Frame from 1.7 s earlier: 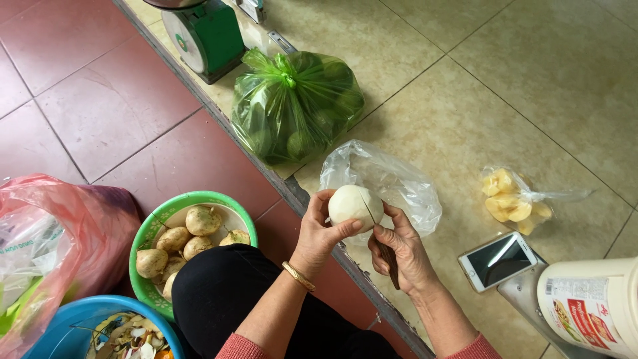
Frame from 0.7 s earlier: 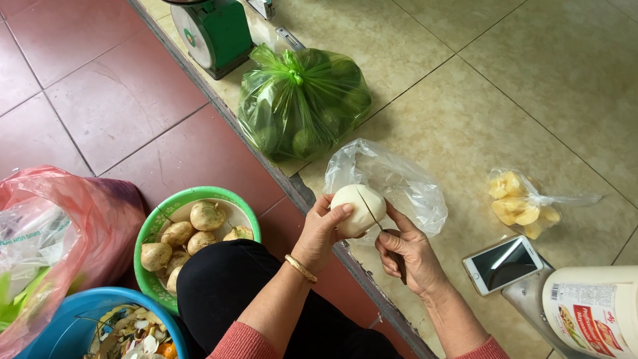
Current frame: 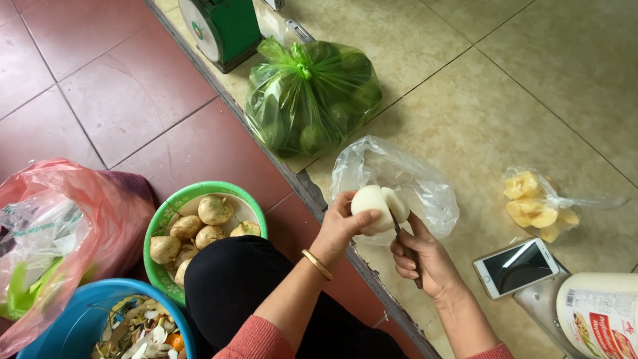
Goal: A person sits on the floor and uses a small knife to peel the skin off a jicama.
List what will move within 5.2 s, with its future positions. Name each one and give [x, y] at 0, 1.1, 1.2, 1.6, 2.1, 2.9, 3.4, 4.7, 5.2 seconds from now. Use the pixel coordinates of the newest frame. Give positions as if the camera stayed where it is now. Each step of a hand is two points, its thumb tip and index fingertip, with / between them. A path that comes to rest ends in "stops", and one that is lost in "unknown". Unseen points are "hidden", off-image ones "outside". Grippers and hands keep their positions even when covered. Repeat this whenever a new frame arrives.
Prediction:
small knife with wooden handle: [405, 244] [389, 245] [386, 245] [378, 245] [381, 246] [383, 245] [391, 249] [412, 221] [373, 247]
peeled white jicama: [375, 208] [360, 206] [358, 206] [354, 206] [356, 205] [360, 207] [366, 209] [353, 211] [351, 208]
left hand: [381, 213]/[364, 194] [361, 213]/[351, 198] [360, 214]/[350, 199] [359, 219]/[344, 196] [363, 217]/[347, 193] [363, 216]/[350, 196] [372, 220]/[355, 199] [351, 205]/[351, 194] [348, 212]/[351, 190]
right hand: [403, 230]/[401, 206] [389, 237]/[379, 210] [386, 238]/[378, 210] [378, 239]/[375, 210] [377, 235]/[373, 206] [377, 232]/[373, 202] [384, 232]/[378, 208] [416, 208]/[413, 192] [372, 235]/[362, 209]

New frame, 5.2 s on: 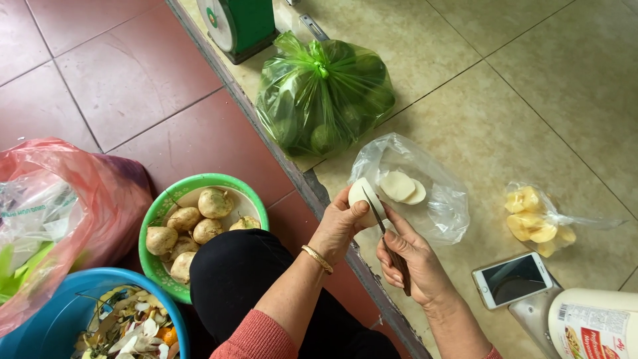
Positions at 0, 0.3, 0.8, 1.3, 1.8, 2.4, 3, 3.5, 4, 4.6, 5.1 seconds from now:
small knife with wooden handle: [389, 242] [391, 242] [387, 247] [385, 244] [388, 242] [392, 245] [406, 247] [420, 224] [415, 219] [494, 201] [287, 190]
peeled white jicama: [366, 201] [369, 200] [367, 200] [365, 201] [370, 201] [374, 202] [390, 205] [387, 194] [386, 183] [375, 209] [375, 209]
left hand: [365, 206]/[365, 184] [372, 209]/[367, 182] [377, 209]/[368, 179] [373, 204]/[369, 182] [379, 204]/[372, 181] [380, 202]/[378, 187] [399, 208]/[395, 193] [399, 179]/[373, 179] [394, 173]/[371, 169] [348, 203]/[325, 163] [75, 244]/[57, 220]
right hand: [390, 230]/[378, 204] [391, 231]/[381, 204] [384, 233]/[380, 204] [379, 229]/[377, 201] [383, 228]/[380, 201] [385, 231]/[380, 206] [409, 235]/[403, 209] [427, 208]/[419, 223] [418, 207]/[416, 196] [470, 216]/[510, 181] [284, 191]/[280, 134]

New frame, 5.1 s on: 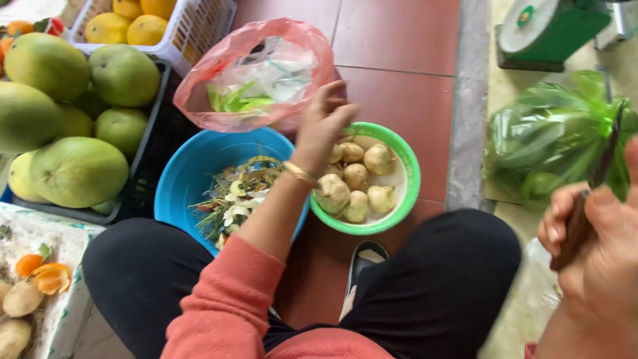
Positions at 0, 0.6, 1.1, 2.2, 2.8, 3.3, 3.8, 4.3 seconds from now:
small knife with wooden handle: [588, 194] [468, 116] [447, 109] [331, 151] [338, 167] [255, 190] [208, 221] [204, 222]
tan-skinned jicama: [381, 198] [381, 198] [379, 205] [253, 188] [248, 190] [204, 196] [188, 208] [188, 211]
left hand: [353, 108]/[345, 83] [362, 195]/[364, 184] [375, 205]/[373, 198] [235, 179]/[258, 170] [220, 182]/[239, 170] [179, 202]/[199, 173] [165, 217]/[181, 177] [157, 212]/[177, 180]
right hand: [605, 194]/[631, 145] [480, 103]/[479, 84] [457, 102]/[452, 82] [334, 159]/[329, 145] [343, 172]/[337, 157] [260, 196]/[256, 166] [207, 228]/[207, 188] [199, 228]/[197, 193]

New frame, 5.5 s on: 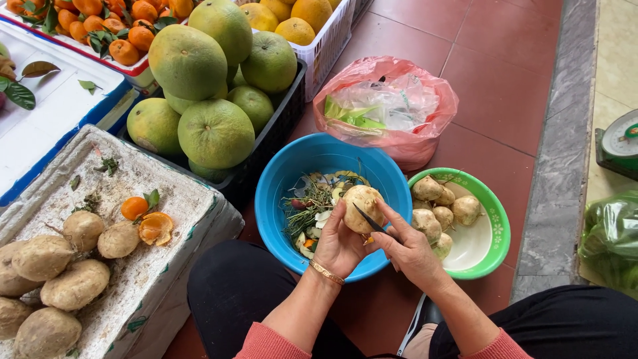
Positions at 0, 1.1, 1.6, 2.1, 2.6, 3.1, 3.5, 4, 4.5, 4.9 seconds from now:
small knife with wooden handle: [379, 227] [368, 203] [400, 215] [399, 219] [433, 198] [415, 216] [388, 209] [420, 219] [413, 215] [382, 211]
tan-skinned jicama: [363, 208] [353, 193] [366, 193] [366, 197] [368, 201] [358, 204] [358, 207] [362, 217] [355, 205] [354, 202]
left hand: [338, 199]/[362, 201] [330, 186]/[349, 185] [321, 183]/[355, 188] [370, 205]/[359, 193] [357, 210]/[362, 189] [352, 212]/[350, 194] [359, 214]/[353, 196] [362, 234]/[356, 196] [353, 214]/[350, 191] [356, 215]/[347, 192]
right hand: [375, 235]/[377, 203] [367, 204]/[367, 192] [402, 196]/[394, 195] [404, 200]/[404, 208] [441, 178]/[438, 189] [404, 196]/[407, 182] [383, 220]/[379, 187] [404, 198]/[397, 186] [407, 199]/[410, 182] [375, 219]/[374, 190]

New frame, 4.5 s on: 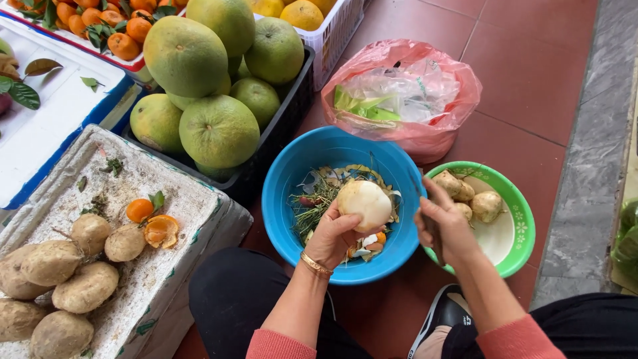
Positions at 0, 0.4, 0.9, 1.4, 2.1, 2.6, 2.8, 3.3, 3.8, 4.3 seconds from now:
small knife with wooden handle: [427, 214] [393, 213] [430, 232] [409, 236] [458, 218] [411, 222] [407, 221] [433, 217] [411, 229] [437, 233]
tan-skinned jicama: [364, 205] [363, 202] [365, 214] [367, 225] [373, 228] [381, 221] [382, 225] [385, 233] [380, 224] [384, 226]
left hand: [362, 216]/[359, 190] [365, 216]/[356, 190] [363, 234]/[356, 193] [359, 244]/[364, 202] [362, 250]/[384, 189] [380, 230]/[373, 202] [379, 236]/[373, 206] [380, 256]/[381, 206] [375, 247]/[371, 201] [380, 248]/[377, 202]
right hand: [421, 197]/[424, 178] [386, 222]/[384, 190] [420, 202]/[409, 189] [413, 248]/[398, 212] [461, 200]/[449, 181] [405, 230]/[397, 194] [403, 230]/[391, 202] [428, 199]/[418, 191] [408, 242]/[395, 204] [424, 215]/[413, 201]

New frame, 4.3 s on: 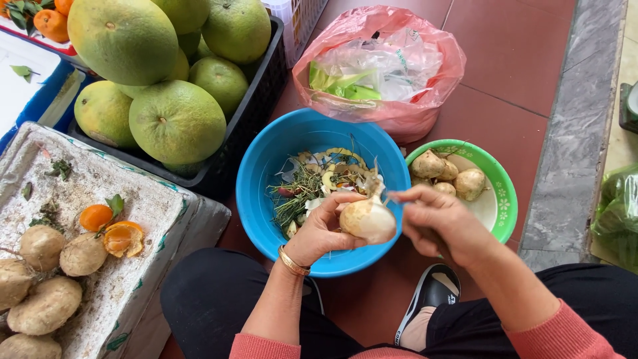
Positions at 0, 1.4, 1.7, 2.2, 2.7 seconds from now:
small knife with wooden handle: [424, 227] [423, 209] [427, 204] [399, 218] [435, 206]
left hand: [363, 245]/[360, 195] [373, 249]/[378, 203] [373, 245]/[371, 188] [371, 239]/[363, 198] [377, 239]/[373, 198]
right hand: [410, 208]/[398, 193] [412, 196]/[400, 186] [412, 183]/[401, 171] [402, 236]/[386, 203] [427, 188]/[413, 163]

